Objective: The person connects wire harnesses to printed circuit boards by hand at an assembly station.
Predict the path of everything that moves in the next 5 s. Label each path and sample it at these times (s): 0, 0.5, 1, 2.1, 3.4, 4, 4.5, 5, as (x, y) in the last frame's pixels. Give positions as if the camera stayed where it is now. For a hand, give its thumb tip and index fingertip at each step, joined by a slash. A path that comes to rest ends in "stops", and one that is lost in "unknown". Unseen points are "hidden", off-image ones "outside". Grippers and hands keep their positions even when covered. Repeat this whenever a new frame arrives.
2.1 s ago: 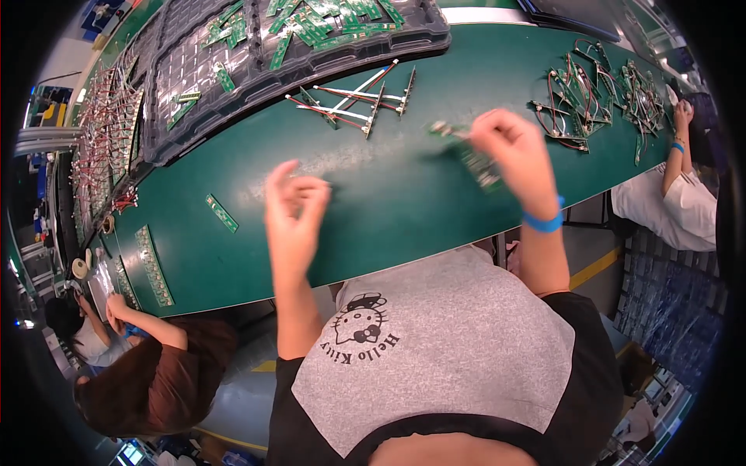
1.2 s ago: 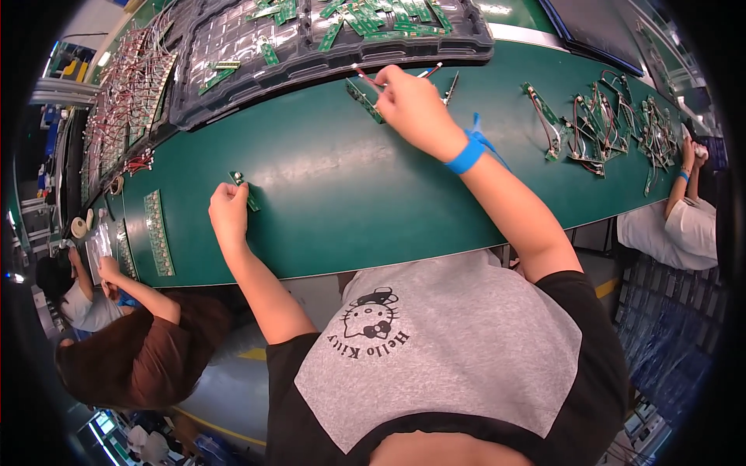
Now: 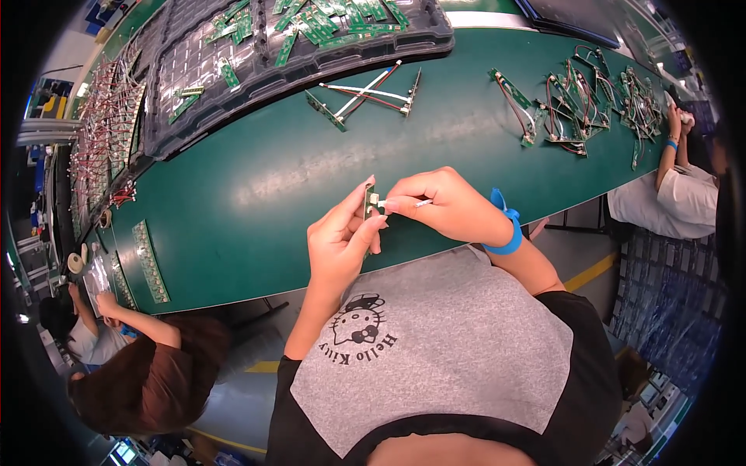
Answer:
narrow green circuit board: (371, 204) (376, 202) (378, 193) (340, 199) (364, 195) (371, 191) (372, 192) (371, 201)
green circuit board with wire harness: (402, 203) (408, 194) (399, 196) (416, 208) (415, 214) (422, 216) stops
left hand: (378, 217)/(367, 178) (386, 212)/(375, 174) (377, 209)/(376, 172) (341, 196)/(342, 178) (357, 202)/(353, 185) (353, 200)/(363, 184) (357, 201)/(366, 186) (363, 206)/(365, 191)
right hand: (393, 207)/(392, 208) (394, 194)/(397, 203) (390, 196)/(393, 206) (410, 204)/(395, 196) (403, 194)/(399, 195) (400, 197)/(398, 199) (400, 197)/(399, 199) (396, 202)/(395, 204)

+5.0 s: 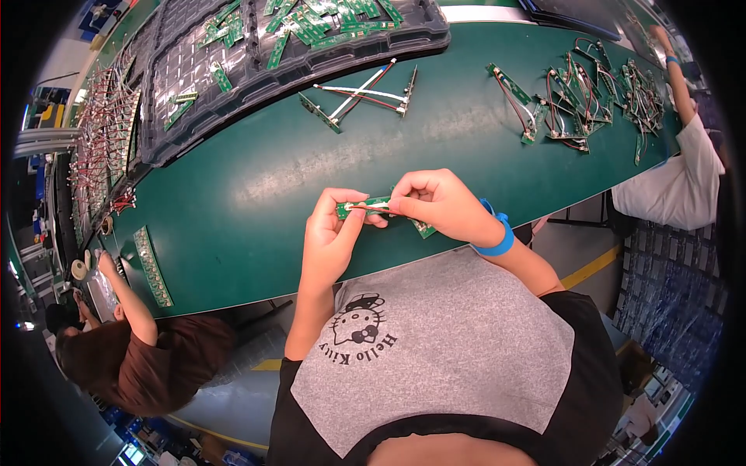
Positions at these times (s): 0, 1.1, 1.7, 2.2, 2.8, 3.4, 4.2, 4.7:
narrow green circuit board: (366, 206) (488, 107) stops
green circuit board with wire harness: (421, 224) (541, 121) stops
narrow green circuit board: (184, 97) (184, 97) (184, 97) (177, 94) (328, 207) (342, 225) (354, 215) (358, 214)
green circuit board with wire harness: (408, 90) (408, 90) (411, 84) (398, 138) (403, 203) (373, 186) (372, 199) (367, 203)
left hand: (361, 209)/(362, 193) (283, 182)/(280, 170) (179, 98)/(176, 95) (182, 109)/(177, 104) (321, 203)/(317, 194) (314, 194)/(331, 194) (342, 189)/(369, 179) (345, 188)/(385, 175)
right hand: (393, 204)/(393, 206) (474, 126)/(479, 106) (364, 115)/(348, 92) (391, 115)/(380, 111) (403, 172)/(380, 195) (376, 192)/(368, 195) (376, 205)/(380, 207) (373, 204)/(378, 211)

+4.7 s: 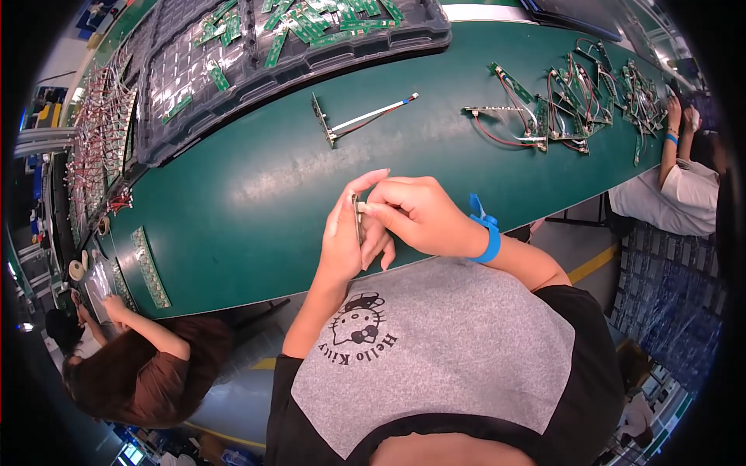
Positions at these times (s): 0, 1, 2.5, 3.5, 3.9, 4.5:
narrow green circuit board: (357, 218) (352, 188) (368, 199) (373, 221) (391, 200) (379, 200)
green circuit board with wire harness: (366, 207) (399, 170) (425, 214) (437, 195) (417, 202) (430, 189)
left hand: (344, 192)/(384, 178) (351, 198)/(348, 173) (369, 209)/(364, 175) (384, 220)/(369, 205) (384, 208)/(387, 194) (372, 202)/(378, 188)
right hand: (372, 209)/(378, 215) (376, 198)/(358, 189) (450, 188)/(442, 146) (439, 183)/(422, 185) (418, 186)/(416, 187) (415, 188)/(419, 191)

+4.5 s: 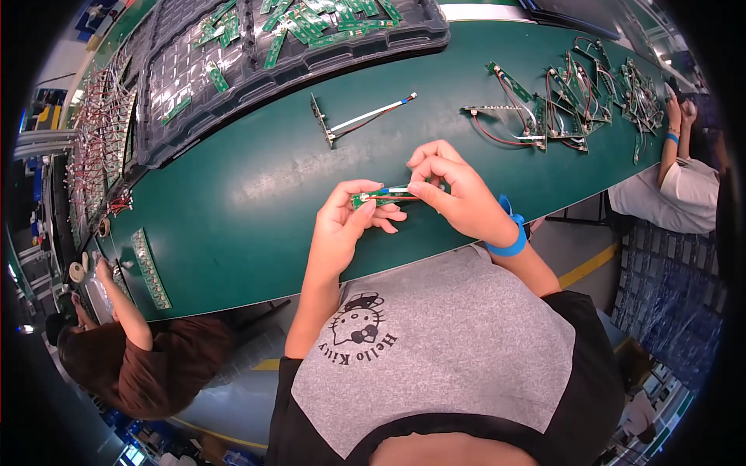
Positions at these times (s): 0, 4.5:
right hand: (414, 187)/(418, 189) (413, 200)/(415, 204)

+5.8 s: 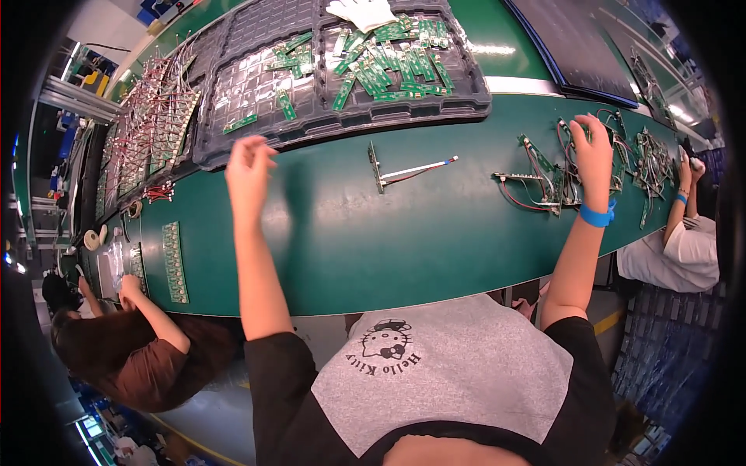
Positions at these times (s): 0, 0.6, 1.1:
narrow green circuit board: (240, 123) (237, 117) (318, 165)
green circuit board with wire harness: (378, 168) (375, 168) (453, 205)
left hand: (263, 149)/(263, 141) (233, 131)/(224, 122) (306, 180)/(295, 174)
right hand: (571, 124)/(575, 119) (451, 174)/(454, 170) (470, 197)/(468, 189)

